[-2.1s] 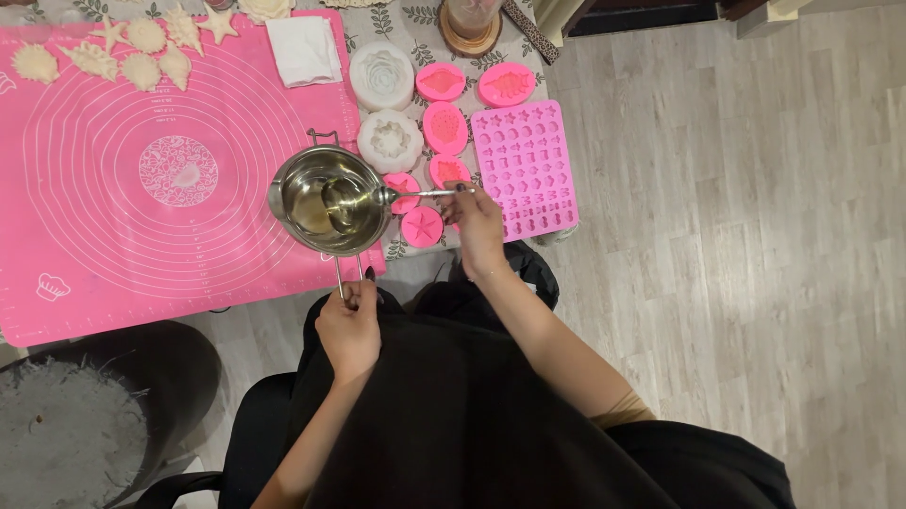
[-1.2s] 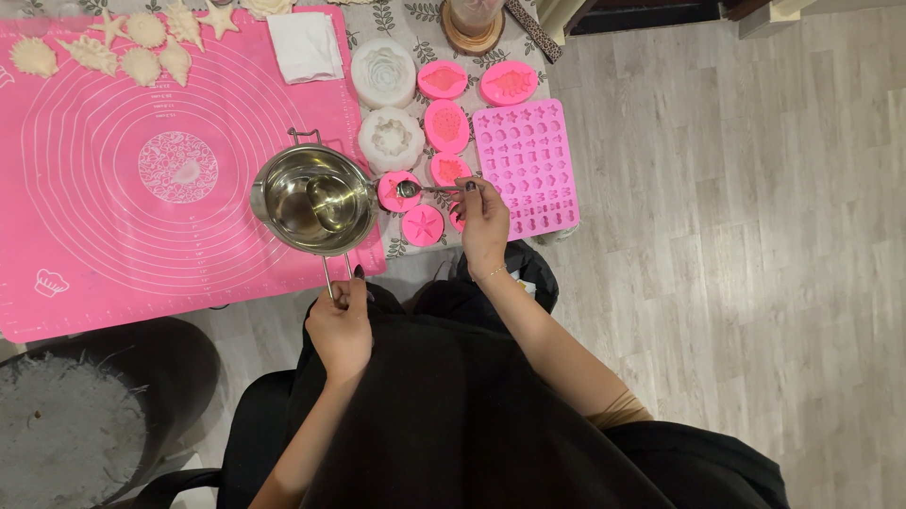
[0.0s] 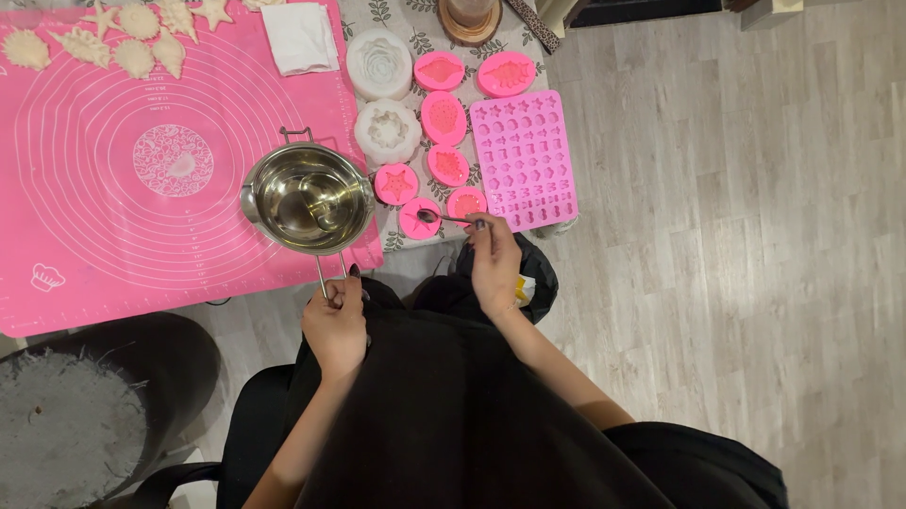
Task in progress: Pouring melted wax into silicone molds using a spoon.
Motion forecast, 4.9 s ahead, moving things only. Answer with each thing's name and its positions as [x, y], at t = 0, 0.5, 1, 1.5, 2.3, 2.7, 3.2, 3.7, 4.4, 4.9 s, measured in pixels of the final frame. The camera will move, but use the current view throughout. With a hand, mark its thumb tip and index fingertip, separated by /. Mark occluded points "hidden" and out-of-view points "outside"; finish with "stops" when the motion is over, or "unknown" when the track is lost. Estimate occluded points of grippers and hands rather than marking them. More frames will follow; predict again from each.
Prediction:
steel melting pot: [307, 198] [315, 200] [345, 203] [343, 204] [331, 206] [335, 206] [355, 208] [342, 207] stops
small metal spoon: [450, 218] [453, 209] [401, 200] [428, 196] [450, 212] [446, 213] [410, 209] [440, 206] [450, 211] [438, 202]
left hand: [350, 277]/[357, 298] [356, 281]/[359, 297] [373, 288]/[374, 302] [372, 287]/[373, 300] [364, 287]/[364, 304] [366, 287]/[367, 304] [380, 290]/[381, 304] [372, 289]/[371, 304] stops
right hand: [481, 224]/[472, 218] [492, 215]/[479, 210] [429, 194]/[416, 191] [466, 192]/[453, 188] [484, 214]/[472, 209] [477, 222]/[467, 215] [437, 204]/[425, 199] [478, 203]/[464, 199] [480, 215]/[471, 208] [480, 205]/[467, 198]

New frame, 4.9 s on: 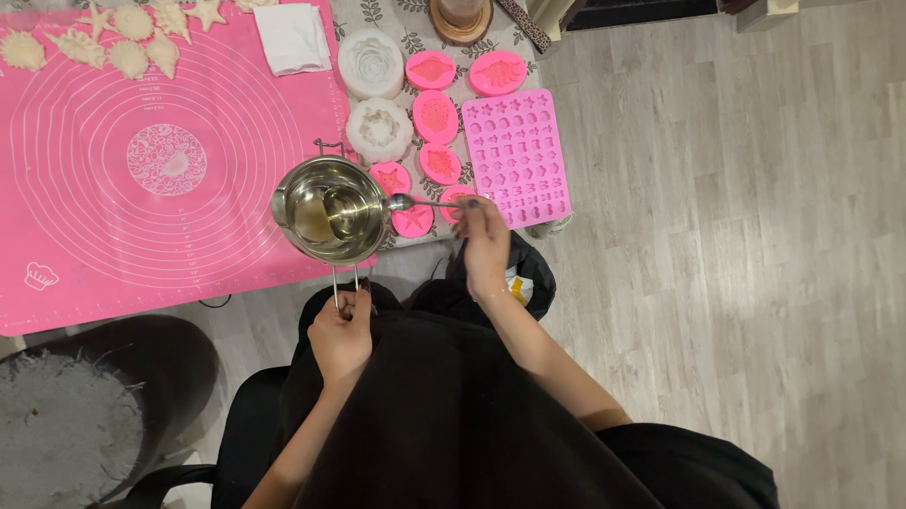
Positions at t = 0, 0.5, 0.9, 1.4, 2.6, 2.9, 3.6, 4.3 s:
small metal spoon: [432, 204] [397, 214] [447, 213] [443, 214] [399, 217] [434, 215] [442, 215] [466, 214]
right hand: [473, 206]/[460, 199] [438, 209]/[423, 205] [484, 209]/[472, 205] [467, 221]/[459, 212] [438, 213]/[424, 210] [472, 215]/[458, 210] [465, 223]/[457, 213] [505, 220]/[493, 213]

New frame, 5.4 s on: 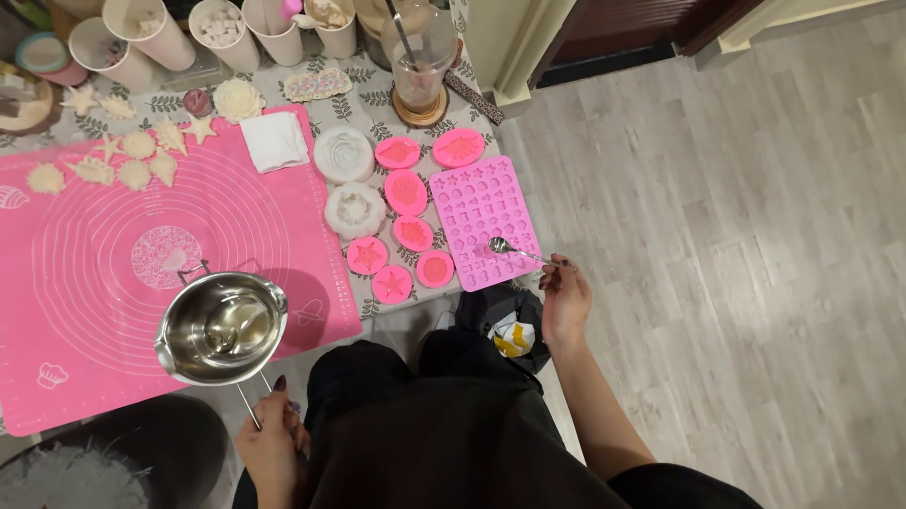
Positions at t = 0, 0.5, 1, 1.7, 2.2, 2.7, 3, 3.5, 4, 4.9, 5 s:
steel melting pot: [222, 328] [251, 300] [317, 255] [455, 216] [466, 202] [455, 199] [458, 199] [426, 192] [369, 194] [320, 213] [313, 207]
small metal spoon: [522, 253] [531, 239] [535, 235] [510, 199] [509, 197] [521, 198] [520, 198] [483, 206] [423, 215] [373, 232] [376, 230]
left hand: [281, 390]/[288, 405] [306, 369]/[312, 388] [342, 339]/[344, 361] [461, 299]/[453, 311] [482, 280]/[478, 294] [478, 279]/[474, 294] [479, 280]/[475, 295] [453, 272]/[454, 292] [397, 277]/[400, 300] [357, 297]/[362, 321] [345, 293]/[349, 317]
right hand: [565, 265]/[553, 258] [575, 248]/[564, 241] [583, 250]/[570, 243] [552, 201]/[534, 198] [547, 194]/[530, 193] [560, 196]/[544, 193] [559, 197]/[544, 194] [515, 241]/[501, 224] [466, 256]/[449, 235] [415, 265]/[401, 244] [412, 256]/[400, 235]

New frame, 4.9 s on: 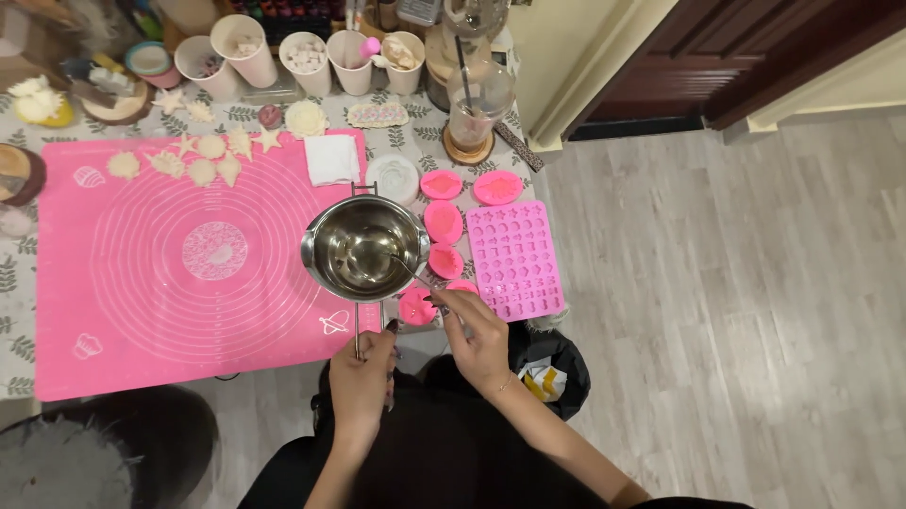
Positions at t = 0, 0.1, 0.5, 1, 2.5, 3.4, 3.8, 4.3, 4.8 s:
steel melting pot: [365, 249] [360, 243] [308, 227] [167, 222] outside outside outside outside outside
small metal spoon: [415, 274] [417, 272] [361, 247] [257, 240] outside outside outside stops
left hand: [388, 334]/[390, 357] [378, 328]/[378, 352] [310, 308]/[311, 332] [172, 306]/[175, 332] outside outside outside outside outside
right hand: [450, 310]/[440, 289] [447, 301]/[439, 280] [398, 268]/[390, 252] [296, 245]/[282, 240] outside outside outside outside outside

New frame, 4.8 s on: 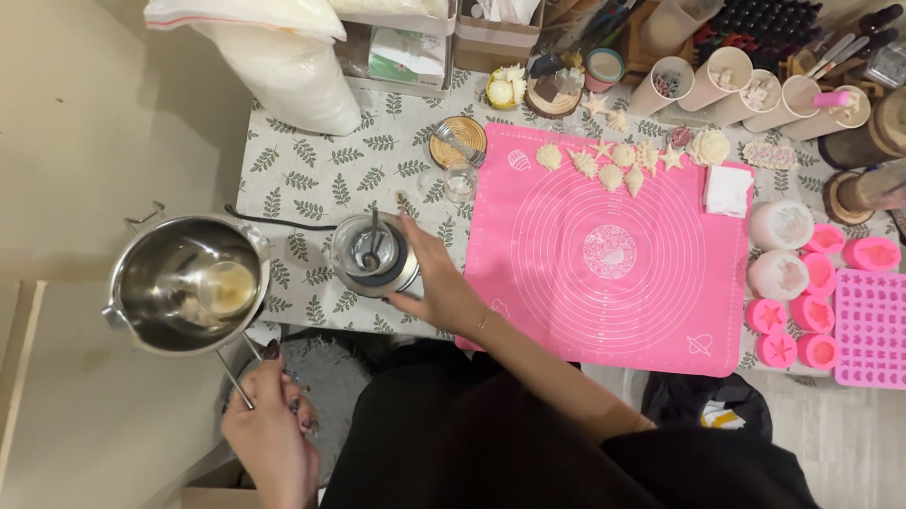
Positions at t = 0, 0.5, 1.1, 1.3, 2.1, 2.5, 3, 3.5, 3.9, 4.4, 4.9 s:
steel melting pot: [188, 284] [187, 273] [176, 262] [163, 256] [164, 237] [179, 230] [198, 234] [331, 172] [528, 200] [551, 209] [542, 200]
dropper with pink bulb: [825, 99] [825, 99] [825, 99] [825, 99] [825, 99] [825, 99] [825, 99] [825, 99] [825, 99] [849, 141] [854, 126]
left hand: [270, 358]/[281, 386] [266, 349]/[275, 374] [244, 338]/[253, 363] [235, 334]/[243, 360] [220, 319]/[222, 349] [212, 312]/[212, 341] [205, 315]/[209, 346] [354, 299]/[353, 316] [520, 293]/[517, 327] [565, 311]/[568, 325] [561, 304]/[560, 326]
right hand: [388, 302]/[401, 219] [381, 284]/[413, 200] [426, 312]/[428, 281] [413, 308]/[418, 277] [404, 299]/[406, 270] [400, 303]/[400, 274] [398, 304]/[395, 278] [463, 306]/[448, 288] [625, 310]/[609, 295] [820, 151]/[830, 139] [825, 138]/[833, 130]

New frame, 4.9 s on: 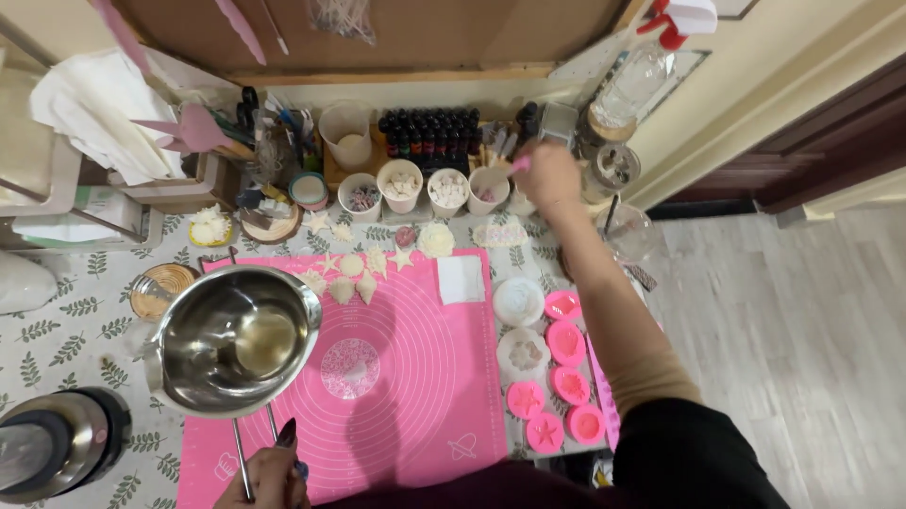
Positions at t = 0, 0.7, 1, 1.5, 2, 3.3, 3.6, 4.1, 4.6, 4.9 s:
steel melting pot: [235, 341] [342, 336] [398, 344] [537, 386] [649, 383] [665, 382] [660, 381] [634, 369] [554, 349] [525, 350]
dropper with pink bulb: [510, 170] [572, 360] [625, 450] [772, 473] [895, 471] [782, 418] [774, 414] [760, 398] [731, 368] [675, 367]
left hand: [290, 448]/[296, 475] [338, 440]/[332, 477] [369, 453]/[361, 480] [505, 489]/outside [633, 494]/[612, 506] [655, 489]/[639, 502] [652, 487]/[635, 502] [636, 469]/[620, 489] [578, 448]/[570, 472] [558, 447]/[559, 478]
right hand: [517, 177]/[522, 167] [584, 371]/[578, 353] [630, 458]/[630, 447] [773, 466]/[753, 459] [841, 427]/[827, 428] [724, 395]/[730, 390] [724, 396]/[724, 382] [729, 384]/[722, 374] [721, 363]/[711, 356] [669, 360]/[663, 356]

